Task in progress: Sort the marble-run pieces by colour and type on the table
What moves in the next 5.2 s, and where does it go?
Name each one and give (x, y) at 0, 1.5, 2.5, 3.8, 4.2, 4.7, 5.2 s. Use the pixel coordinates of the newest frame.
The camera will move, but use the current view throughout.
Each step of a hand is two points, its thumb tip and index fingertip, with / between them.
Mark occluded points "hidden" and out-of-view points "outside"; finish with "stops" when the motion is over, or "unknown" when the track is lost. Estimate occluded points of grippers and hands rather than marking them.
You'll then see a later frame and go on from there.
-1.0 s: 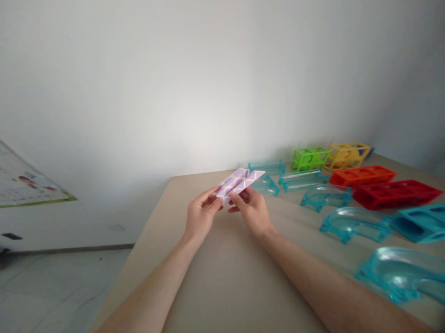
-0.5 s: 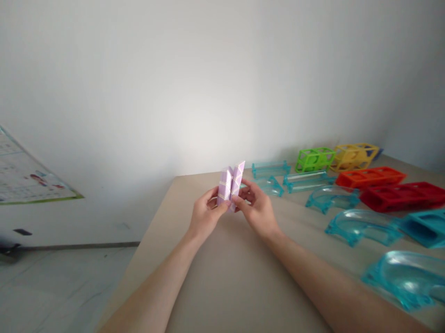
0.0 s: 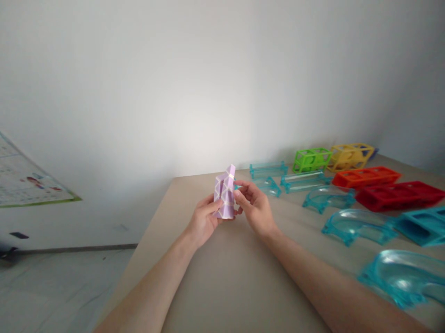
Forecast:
lilac patterned folded paper: (225, 194) (226, 198) (226, 200) (229, 202) (229, 202) (226, 206) (226, 216)
left hand: (225, 202)/(232, 196) (231, 208)/(220, 184) (235, 208)/(226, 187) (231, 209)/(227, 188) (230, 209)/(226, 188) (228, 207)/(224, 189) (228, 202)/(227, 189)
right hand: (234, 192)/(233, 185) (232, 194)/(231, 191) (234, 194)/(234, 198) (233, 194)/(233, 196) (229, 201)/(232, 198) (228, 203)/(230, 199) (230, 203)/(227, 196)

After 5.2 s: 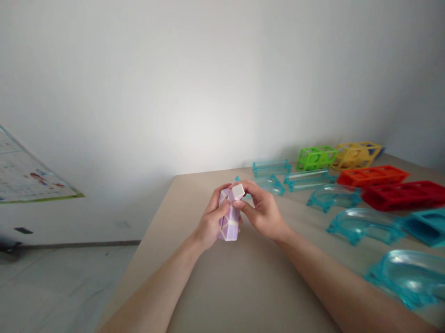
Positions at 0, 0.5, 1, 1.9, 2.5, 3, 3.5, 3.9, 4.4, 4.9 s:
lilac patterned folded paper: (230, 214) (228, 204) (223, 200) (221, 201) (221, 214) (229, 210) (230, 208) (229, 211) (231, 216) (226, 200)
left hand: (232, 200)/(231, 186) (233, 202)/(227, 184) (236, 208)/(218, 178) (230, 207)/(220, 188) (219, 193)/(232, 189) (225, 194)/(241, 199) (230, 196)/(238, 194) (232, 203)/(229, 181) (232, 205)/(234, 188) (234, 204)/(227, 183)
right hand: (234, 201)/(231, 194) (236, 199)/(235, 190) (237, 193)/(244, 216) (231, 205)/(235, 211) (237, 197)/(231, 188) (238, 196)/(233, 184) (239, 198)/(234, 182) (234, 203)/(233, 199) (231, 204)/(230, 202) (244, 184)/(242, 199)

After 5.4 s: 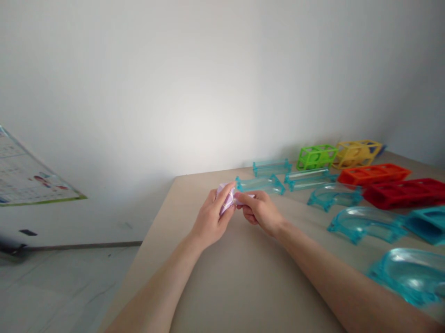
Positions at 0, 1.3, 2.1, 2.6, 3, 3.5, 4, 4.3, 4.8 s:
lilac patterned folded paper: (228, 198) (224, 204) (223, 201) stops
left hand: (234, 207)/(234, 184) (228, 203)/(222, 181) (223, 202)/(213, 176) (222, 202)/(213, 176) (225, 202)/(217, 177) (225, 205)/(221, 179) stops
right hand: (235, 192)/(244, 207) (232, 208)/(234, 212) (236, 194)/(229, 213) (228, 205)/(228, 218) (227, 208)/(226, 218) (232, 210)/(223, 225) (228, 209)/(225, 222) (226, 210)/(226, 223) (225, 206)/(221, 225)

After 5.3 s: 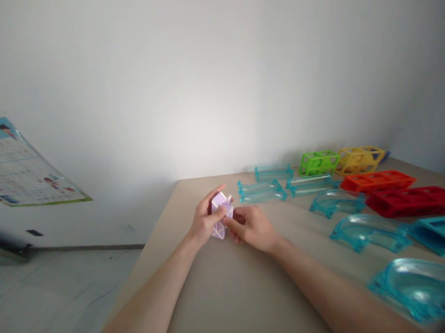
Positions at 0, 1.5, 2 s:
lilac patterned folded paper: (222, 212) (241, 211) (272, 221)
left hand: (227, 206)/(222, 186) (235, 209)/(233, 199) (269, 230)/(261, 205)
right hand: (222, 219)/(233, 232) (212, 269)/(196, 260) (208, 274)/(189, 254)

